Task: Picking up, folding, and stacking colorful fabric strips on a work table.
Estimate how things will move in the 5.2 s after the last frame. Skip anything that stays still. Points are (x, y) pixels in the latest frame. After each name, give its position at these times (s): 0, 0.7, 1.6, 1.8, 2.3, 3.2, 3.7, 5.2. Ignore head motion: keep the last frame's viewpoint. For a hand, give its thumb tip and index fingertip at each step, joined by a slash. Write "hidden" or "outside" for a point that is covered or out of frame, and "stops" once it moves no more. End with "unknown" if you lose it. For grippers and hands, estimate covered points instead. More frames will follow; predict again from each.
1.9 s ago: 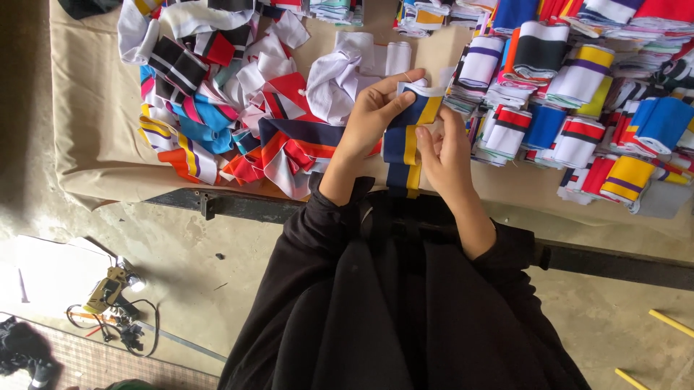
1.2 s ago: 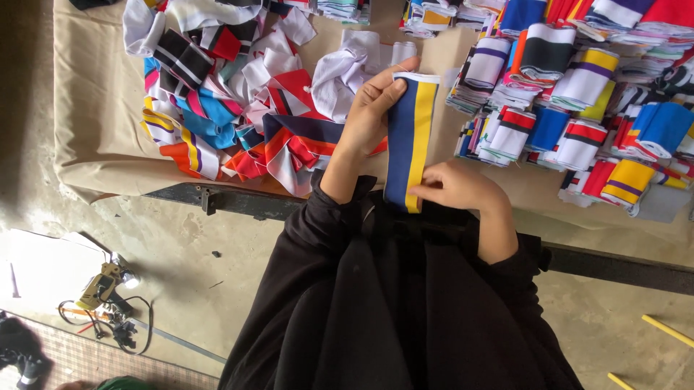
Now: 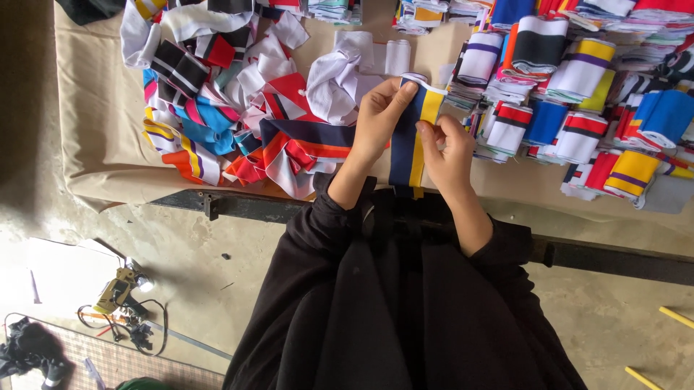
navy and yellow fabric strip: (412, 135) (411, 133) (411, 139) (414, 155) (420, 145) (417, 138) (413, 147) (418, 137)
left hand: (412, 84)/(417, 89) (406, 86)/(416, 64) (419, 95)/(429, 78) (422, 133)/(438, 85) (419, 109)/(427, 115) (423, 132)/(423, 115) (418, 129)/(424, 117) (418, 141)/(416, 121)
right hand: (419, 122)/(427, 135) (406, 140)/(427, 153) (430, 125)/(428, 126) (438, 126)/(434, 125) (445, 126)/(431, 120) (436, 124)/(434, 124) (442, 126)/(434, 133) (427, 129)/(429, 130)

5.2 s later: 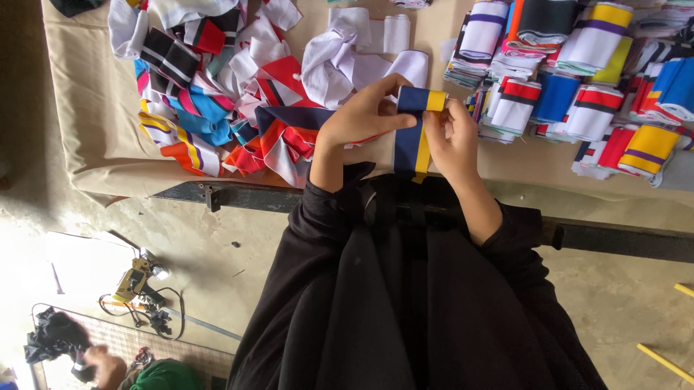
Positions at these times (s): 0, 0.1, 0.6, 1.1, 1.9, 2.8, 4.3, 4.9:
navy and yellow fabric strip: (416, 119) (416, 120) (413, 133) (411, 125) (412, 123) (415, 125) (414, 124) (419, 102)
left hand: (416, 124)/(414, 103) (412, 118)/(412, 104) (397, 85)/(421, 98) (407, 102)/(413, 82) (411, 100)/(422, 74) (403, 106)/(424, 93) (414, 101)/(423, 77) (412, 89)/(418, 58)
right hand: (426, 111)/(429, 112) (427, 111)/(430, 109) (441, 122)/(428, 116) (437, 114)/(435, 83) (418, 116)/(422, 108) (444, 104)/(436, 120) (439, 118)/(423, 111) (426, 115)/(443, 78)

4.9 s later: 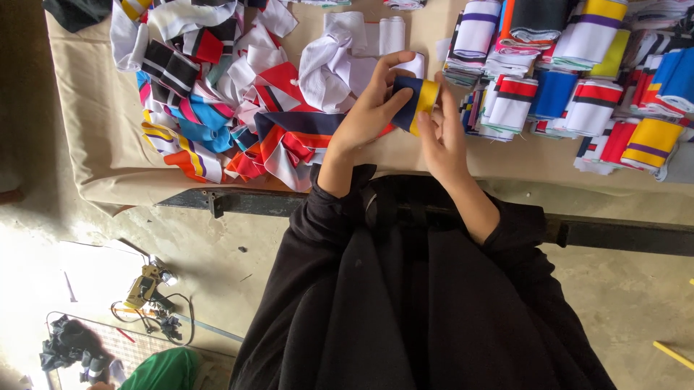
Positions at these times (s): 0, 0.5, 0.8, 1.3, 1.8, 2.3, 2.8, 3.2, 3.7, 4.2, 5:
navy and yellow fabric strip: (415, 101) (411, 120) (410, 117) (404, 112) (396, 90) (436, 117) (439, 112) (437, 110) (438, 111) (406, 104) (407, 120)
left hand: (408, 89)/(412, 57) (396, 74)/(414, 79) (409, 96)/(412, 69) (406, 101)/(408, 60) (391, 89)/(390, 57) (426, 109)/(440, 75) (434, 102)/(421, 61) (429, 102)/(418, 65) (430, 103)/(419, 65) (400, 96)/(409, 56) (383, 62)/(376, 30)
right hand: (422, 114)/(439, 76) (434, 121)/(423, 107) (429, 116)/(416, 123) (422, 110)/(417, 100) (424, 130)/(424, 117) (396, 156)/(382, 159) (395, 153)/(382, 156) (396, 146)/(386, 144) (400, 145)/(389, 144) (417, 133)/(421, 112) (407, 130)/(411, 123)

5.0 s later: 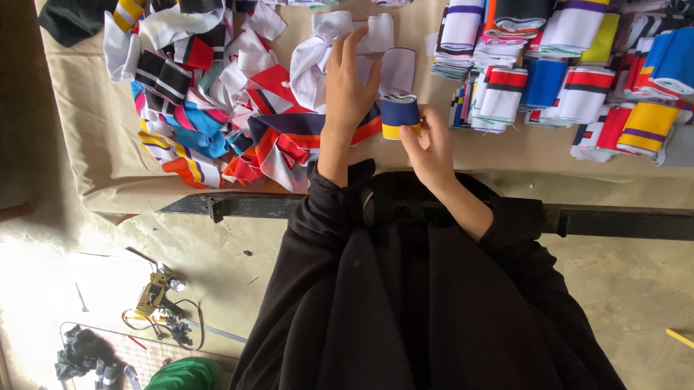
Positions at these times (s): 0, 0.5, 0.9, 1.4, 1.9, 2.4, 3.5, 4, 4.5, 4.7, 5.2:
navy and yellow fabric strip: (400, 117) (423, 136) (488, 146) (424, 146) (421, 120) (410, 84) (385, 31) stops
bunch of white fabric strips: (321, 63) (321, 63) (321, 63) (321, 63) (317, 62) (314, 60) (270, 50) (267, 54) (258, 59) (270, 71) (270, 71)
left hand: (375, 61)/(365, 30) (378, 60)/(371, 31) (377, 63)/(375, 34) (375, 59)/(364, 29) (388, 54)/(361, 18) (366, 44)/(370, 32) (305, 77)/(263, 41) (306, 66)/(264, 54) (276, 50)/(252, 45) (245, 63)/(215, 65) (221, 62)/(210, 55)
right hand: (401, 127)/(404, 120) (436, 131)/(434, 122) (508, 140)/(513, 126) (437, 147)/(445, 121) (426, 130)/(428, 99) (404, 100)/(411, 81) (381, 46)/(387, 17) (388, 74)/(380, 54) (390, 88)/(375, 77) (393, 94)/(381, 85) (388, 101)/(377, 94)

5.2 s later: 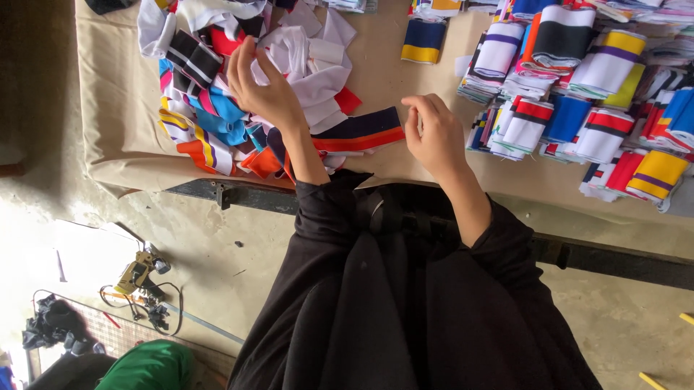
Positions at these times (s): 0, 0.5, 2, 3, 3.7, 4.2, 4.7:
red, black and white fabric strip: (226, 39) (362, 75) (408, 130) (410, 126) (416, 133) (422, 141) (420, 130)
left hand: (257, 49)/(249, 40) (414, 125)/(413, 99) (418, 74)/(439, 72) (407, 69)/(428, 46) (423, 87)/(441, 50) (438, 102)/(458, 61) (413, 84)/(428, 41)
right hand: (415, 111)/(406, 102) (412, 104)/(405, 107) (431, 142)/(438, 130) (416, 125)/(433, 142) (424, 129)/(449, 105) (449, 120)/(455, 109) (412, 154)/(439, 166)

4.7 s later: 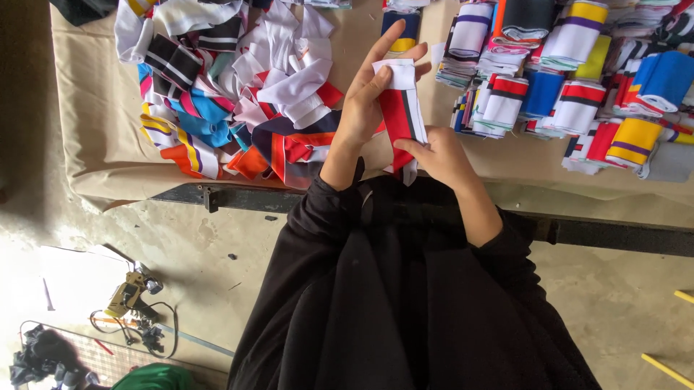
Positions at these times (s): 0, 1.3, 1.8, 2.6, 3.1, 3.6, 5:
red, black and white fabric strip: (401, 117) (410, 133) (412, 128) (416, 129) (426, 131) (432, 127) (434, 128)
left hand: (388, 68)/(400, 26) (419, 88)/(441, 72) (418, 83)/(441, 85) (422, 95)/(446, 80) (432, 113)/(440, 69) (424, 104)/(433, 102) (434, 112)/(441, 84)
right hand: (396, 143)/(422, 152) (424, 116)/(434, 132) (426, 112)/(433, 123) (437, 115)/(440, 123) (446, 109)/(443, 108) (461, 113)/(448, 117) (451, 105)/(449, 104)

